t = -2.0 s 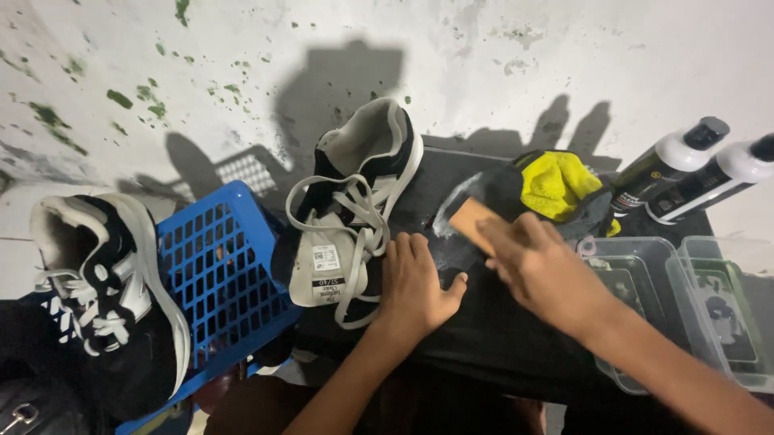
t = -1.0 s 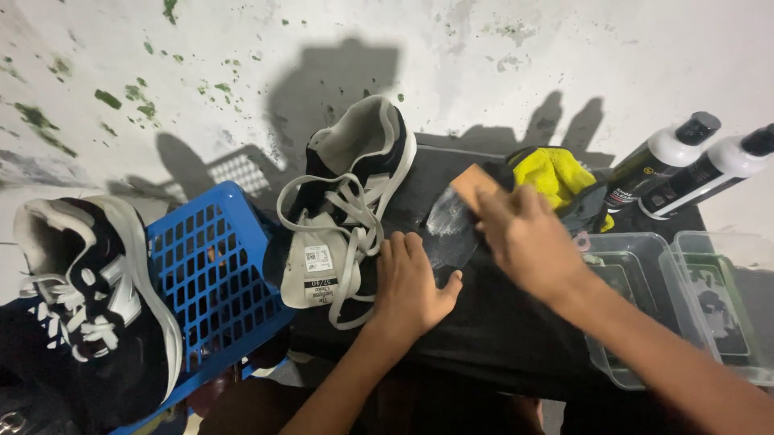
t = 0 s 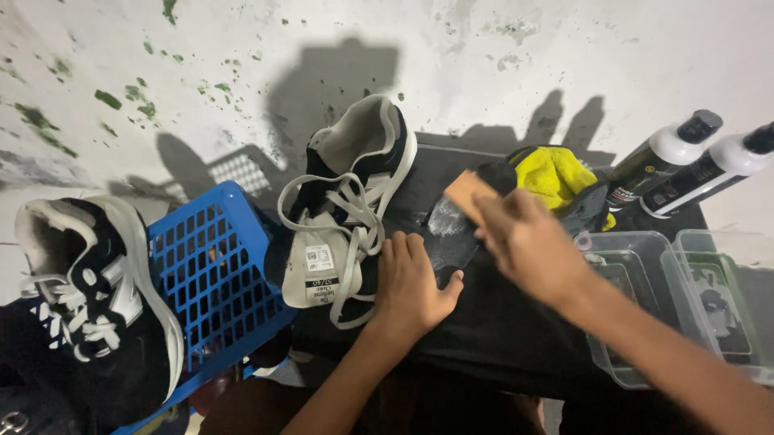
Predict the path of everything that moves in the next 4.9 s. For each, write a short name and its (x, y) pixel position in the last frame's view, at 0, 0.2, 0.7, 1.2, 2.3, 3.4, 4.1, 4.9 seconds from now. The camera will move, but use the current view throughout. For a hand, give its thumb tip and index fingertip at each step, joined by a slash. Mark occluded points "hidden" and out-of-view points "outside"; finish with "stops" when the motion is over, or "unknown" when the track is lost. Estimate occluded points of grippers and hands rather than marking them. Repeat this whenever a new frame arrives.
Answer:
wooden scrub brush: (476, 202) (465, 211) (476, 211) (461, 220) (465, 217) (460, 220) (461, 235) (463, 238)
left hand: (455, 279)/(421, 245) (455, 277)/(422, 241) (454, 263)/(418, 223) (454, 266)/(417, 235) (448, 276)/(417, 252) stops
right hand: (481, 237)/(482, 222) (478, 246)/(475, 232) (487, 246)/(480, 223) (468, 252)/(470, 238) (479, 250)/(467, 228) (471, 259)/(463, 235) (470, 270)/(473, 258) (474, 272)/(476, 255)

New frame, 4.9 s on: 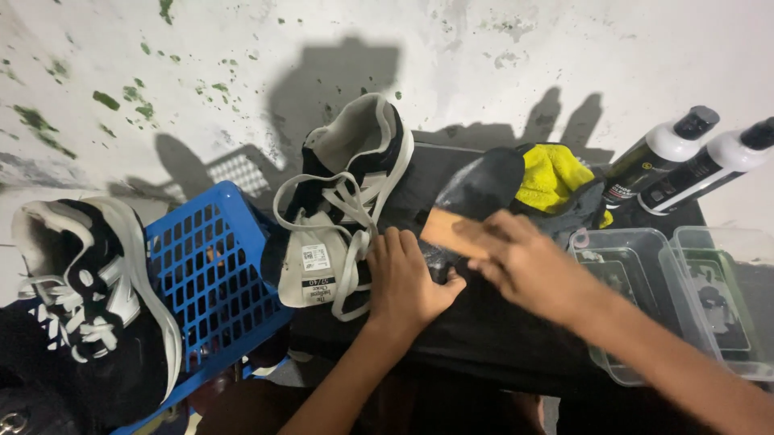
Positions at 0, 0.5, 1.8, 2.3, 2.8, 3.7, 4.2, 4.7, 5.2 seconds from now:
wooden scrub brush: (460, 236) (483, 204) (473, 193) (470, 207) (462, 221) (477, 217) (457, 245) (485, 210) (467, 236)
right hand: (470, 269)/(472, 253) (491, 239)/(497, 223) (489, 229)/(493, 214) (476, 241)/(471, 218) (473, 251)/(473, 237) (493, 256)/(488, 241) (467, 280)/(468, 266) (498, 245)/(498, 228) (479, 270)/(486, 263)

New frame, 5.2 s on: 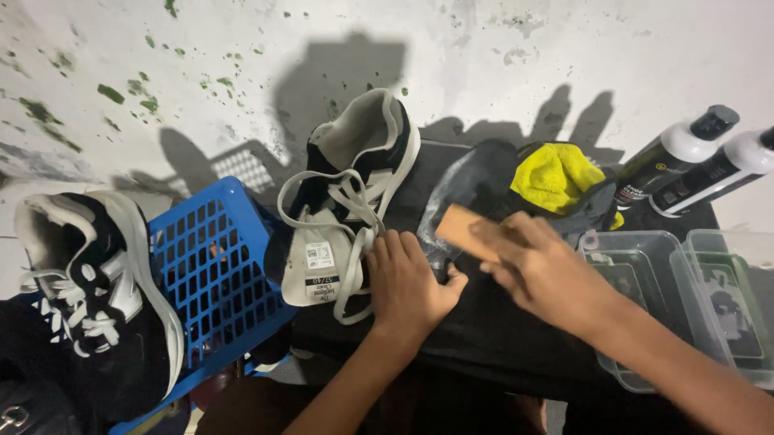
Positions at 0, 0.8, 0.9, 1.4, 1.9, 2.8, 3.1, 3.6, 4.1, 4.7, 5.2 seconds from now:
wooden scrub brush: (473, 234) (470, 237) (491, 209) (475, 212) (460, 233) (469, 211) (469, 207) (463, 209) (494, 180) (475, 195) (487, 197)
black shoe insole: (449, 216) (449, 216) (450, 218) (449, 218) (450, 217) (448, 224) (447, 227) stops
left hand: (446, 273)/(414, 250) (446, 275)/(414, 253) (446, 275)/(415, 251) (449, 273)/(415, 251) (449, 278)/(416, 252) (450, 280)/(417, 257) (450, 286)/(414, 262) (448, 293)/(412, 269) stops
right hand: (485, 270)/(492, 263) (482, 273)/(488, 259) (507, 243)/(506, 231) (489, 249)/(487, 233) (470, 265)/(474, 251) (473, 243)/(474, 223) (475, 245)/(474, 222) (477, 242)/(474, 227) (505, 213)/(499, 187) (487, 227)/(487, 207) (498, 236)/(493, 208)

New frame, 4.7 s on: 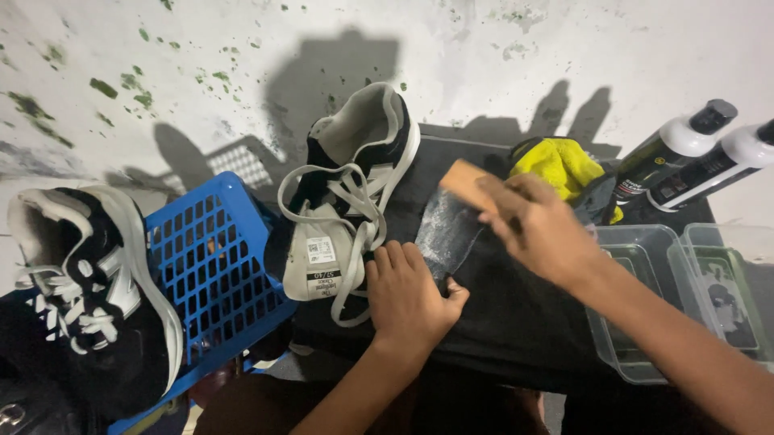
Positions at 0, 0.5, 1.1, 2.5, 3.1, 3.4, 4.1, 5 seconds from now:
wooden scrub brush: (475, 190) (488, 192) (499, 186) (496, 214) (493, 221) (489, 232) (504, 220) (494, 238)
right hand: (487, 222)/(488, 202) (499, 230)/(494, 202) (511, 227)/(508, 192) (501, 263)/(513, 247) (509, 272)/(512, 248) (506, 280)/(503, 261) (519, 257)/(508, 214) (515, 275)/(494, 226)

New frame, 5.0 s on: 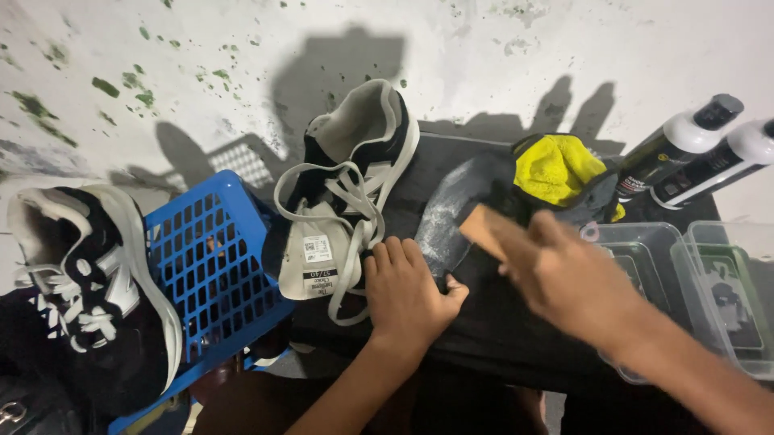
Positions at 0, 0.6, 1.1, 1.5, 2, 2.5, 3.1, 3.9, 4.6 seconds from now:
wooden scrub brush: (492, 234) (492, 237) (504, 203) (483, 223) (483, 224) (503, 191) (493, 184) (469, 188) (460, 197)
right hand: (513, 272)/(492, 222) (513, 279)/(490, 234) (518, 245)/(504, 201) (502, 264)/(485, 216) (493, 269)/(494, 248) (508, 234)/(508, 194) (496, 223)/(497, 178) (477, 225)/(472, 186) (476, 235)/(471, 197)

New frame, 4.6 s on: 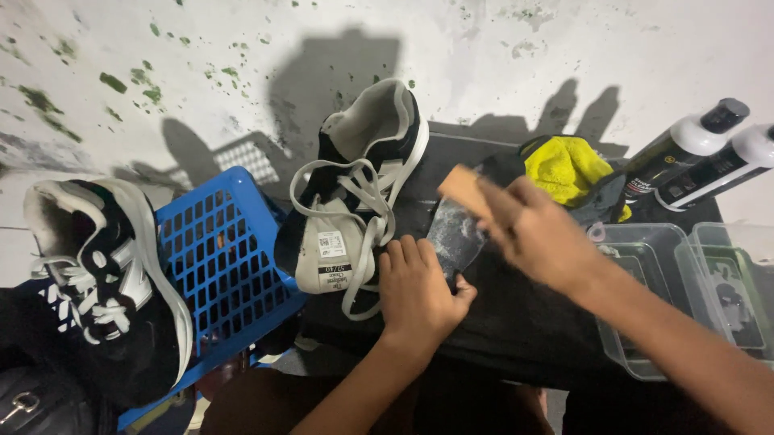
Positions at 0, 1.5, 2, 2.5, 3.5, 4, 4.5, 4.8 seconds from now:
wooden scrub brush: (472, 196) (509, 172) (493, 185) (500, 174) (488, 185) (500, 174) (482, 195) (476, 201)
left hand: (457, 286)/(427, 258) (457, 290)/(427, 264) (456, 292)/(425, 268) stops
right hand: (488, 233)/(482, 196) (509, 206)/(518, 163) (495, 223)/(497, 181) (506, 209)/(505, 170) (491, 219)/(491, 179) (506, 204)/(504, 168) (489, 227)/(486, 182) (491, 238)/(481, 188)

